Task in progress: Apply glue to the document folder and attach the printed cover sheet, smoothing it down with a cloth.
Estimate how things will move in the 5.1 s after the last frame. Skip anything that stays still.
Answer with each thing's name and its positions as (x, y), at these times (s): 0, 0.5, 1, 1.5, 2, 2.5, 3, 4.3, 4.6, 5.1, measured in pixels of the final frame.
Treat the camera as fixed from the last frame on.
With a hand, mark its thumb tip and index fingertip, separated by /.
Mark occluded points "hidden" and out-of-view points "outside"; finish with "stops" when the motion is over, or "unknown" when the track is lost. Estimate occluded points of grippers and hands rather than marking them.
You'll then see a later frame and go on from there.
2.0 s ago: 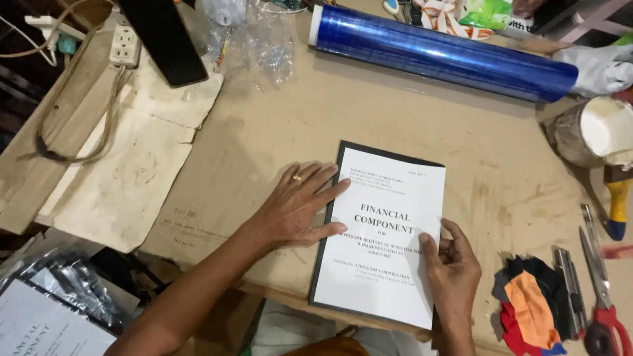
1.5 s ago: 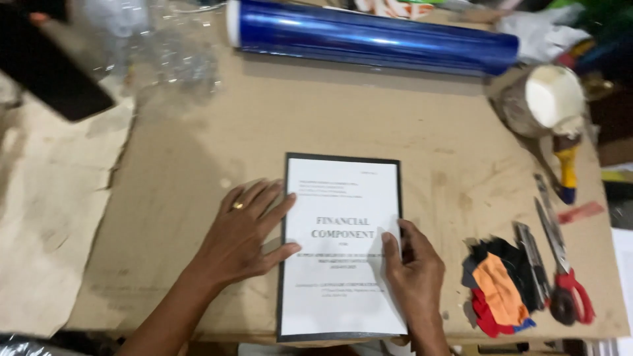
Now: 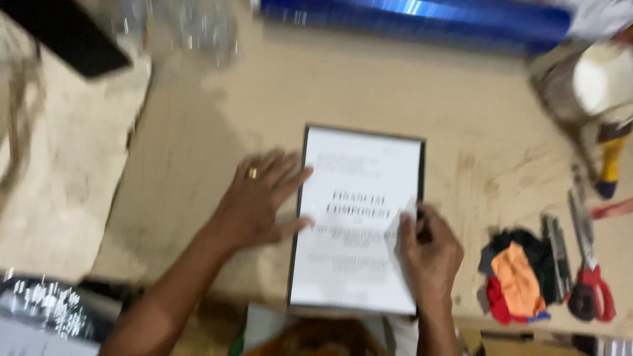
white printed cover sheet: (358, 219) (356, 213) (353, 209) (356, 211) (352, 215) (356, 219) (352, 215) (348, 215) (347, 221) (341, 220)
left hand: (308, 221)/(308, 168) (309, 247)/(309, 168) (304, 243)/(310, 167) (309, 248)/(308, 170) (303, 255)/(307, 173) (305, 247)/(310, 168) (302, 242)/(306, 163) (297, 245)/(294, 159) (298, 229)/(272, 179) (285, 230)/(277, 193)
right hand: (408, 218)/(414, 208) (407, 215)/(411, 208) (399, 211)/(412, 199) (404, 215)/(413, 205) (401, 214)/(414, 203) (401, 213)/(411, 201) (409, 210)/(417, 200) (400, 255)/(395, 234) (399, 262)/(399, 235) (391, 258)/(387, 237)

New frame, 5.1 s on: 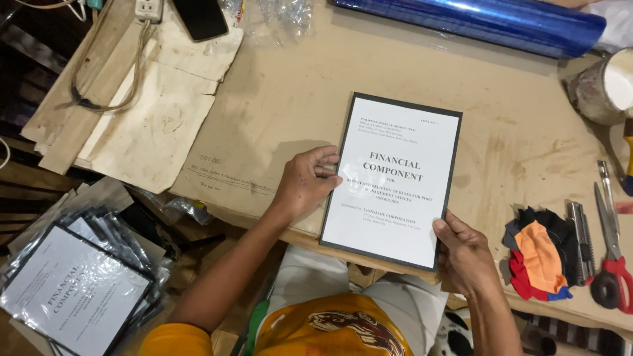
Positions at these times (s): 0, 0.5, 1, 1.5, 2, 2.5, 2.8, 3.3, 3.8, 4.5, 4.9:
white printed cover sheet: (392, 180) (405, 182) (412, 176) (418, 174) (425, 177) (415, 177) (413, 175) (403, 174) (383, 175) stops
left hand: (341, 180)/(336, 148) (353, 208)/(363, 166) (360, 222)/(371, 165) (365, 231)/(378, 163) (365, 235)/(379, 164) (364, 236)/(376, 163) (365, 236)/(374, 161) (366, 234)/(375, 162) (345, 217)/(359, 162) (344, 220)/(368, 164) (370, 217)/(369, 162)
right hand: (435, 221)/(431, 207) (436, 221)/(438, 207) (478, 241)/(467, 229) (458, 275)/(454, 258) (446, 266)/(450, 237) (432, 253)/(443, 243) (432, 254)/(441, 245) (429, 253)/(441, 248) (425, 254)/(437, 245) (486, 272)/(488, 271) (436, 262)/(439, 258)

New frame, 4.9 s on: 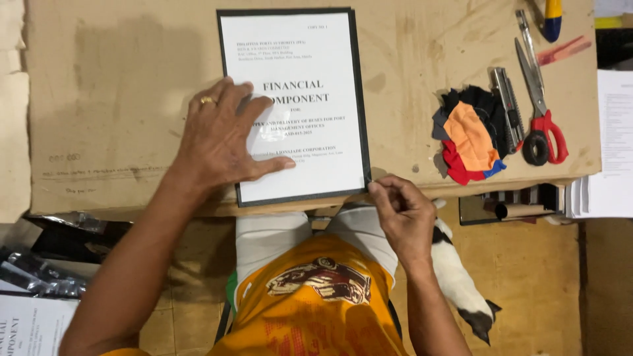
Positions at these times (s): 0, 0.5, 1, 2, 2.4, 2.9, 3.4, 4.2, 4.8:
left hand: (288, 165)/(267, 101) (292, 154)/(275, 105) (300, 105)/(290, 60) (299, 124)/(317, 58) (301, 124)/(314, 57) (298, 121)/(265, 67) (299, 126)/(289, 69) (296, 128)/(306, 67) (285, 112)/(263, 54)
right hand: (372, 189)/(375, 183) (365, 93)/(365, 85) (329, 59)/(338, 68) (328, 60)/(333, 61) (332, 43)/(333, 49) (222, 32)/(224, 38) (328, 42)/(322, 37) (321, 44)/(326, 53) (236, 19)/(228, 15)

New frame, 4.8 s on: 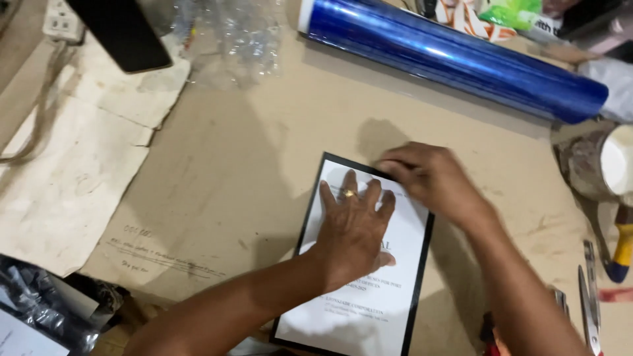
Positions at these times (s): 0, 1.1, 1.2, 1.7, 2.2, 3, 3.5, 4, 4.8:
white printed cover sheet: (356, 257) (356, 257) (356, 257) (358, 255) (358, 255) (367, 248) (365, 219) (357, 223) (372, 258)
left hand: (389, 258)/(385, 196) (392, 262)/(389, 189) (392, 261)/(388, 193) (403, 254)/(387, 192) (405, 255)/(391, 200) (398, 248)/(387, 202) (355, 194)/(371, 132) (348, 199)/(365, 142) (370, 198)/(373, 195)
right hand: (381, 167)/(374, 159) (334, 154)/(334, 161) (335, 154)/(338, 164) (336, 169)/(347, 181) (332, 166)/(341, 174) (382, 152)/(380, 157) (460, 321)/(451, 324) (473, 324)/(461, 322) (452, 319)/(451, 312)

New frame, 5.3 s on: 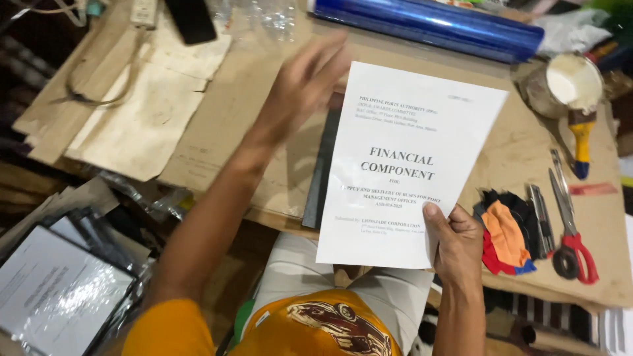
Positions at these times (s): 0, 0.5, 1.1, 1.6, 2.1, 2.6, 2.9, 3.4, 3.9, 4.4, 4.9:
white printed cover sheet: (398, 168) (393, 173) (397, 182) (403, 175) (389, 165) (390, 165) (383, 164) (384, 163) (395, 170) stops
left hand: (347, 57)/(346, 32) (356, 194)/(348, 192) (352, 171)/(362, 182) (351, 192)/(353, 187) (329, 166)/(345, 163) (329, 170)/(344, 165) (331, 173)/(341, 163) (331, 173)/(340, 159) (330, 177)/(339, 163) stops
right hand: (429, 208)/(427, 192) (418, 205)/(420, 203) (420, 215)/(421, 213) (428, 211)/(427, 212) (421, 203)/(418, 206) (419, 199)/(415, 201) (416, 188)/(414, 187) (420, 192)/(419, 189) (428, 203)/(428, 199) stops

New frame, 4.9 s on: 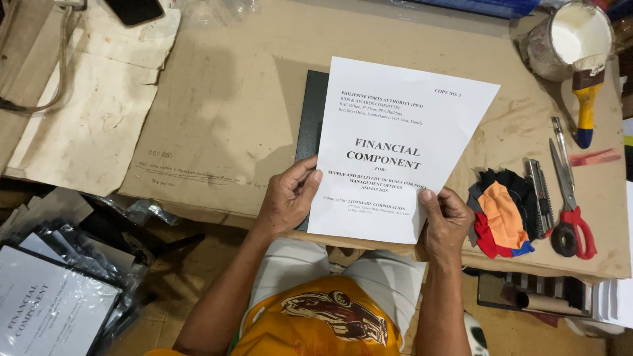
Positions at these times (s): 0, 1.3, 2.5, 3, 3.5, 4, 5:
white printed cover sheet: (387, 155) (385, 156) (366, 179) (363, 151) (358, 149) (365, 147) (376, 123)
black document folder: (355, 155) (355, 155) (355, 155) (355, 155) (355, 155) (355, 155) (376, 127)
left hand: (315, 176)/(325, 160) (316, 178)/(325, 160) (322, 175)/(306, 141) (327, 240)/(320, 193) (326, 229)/(319, 194) (318, 182)/(305, 146) (339, 244)/(264, 167)
right hand: (425, 188)/(424, 184) (423, 189)/(424, 183) (410, 243)/(420, 225) (405, 203)/(418, 189) (402, 201)/(412, 190) (438, 187)/(437, 174) (450, 159)/(439, 157)

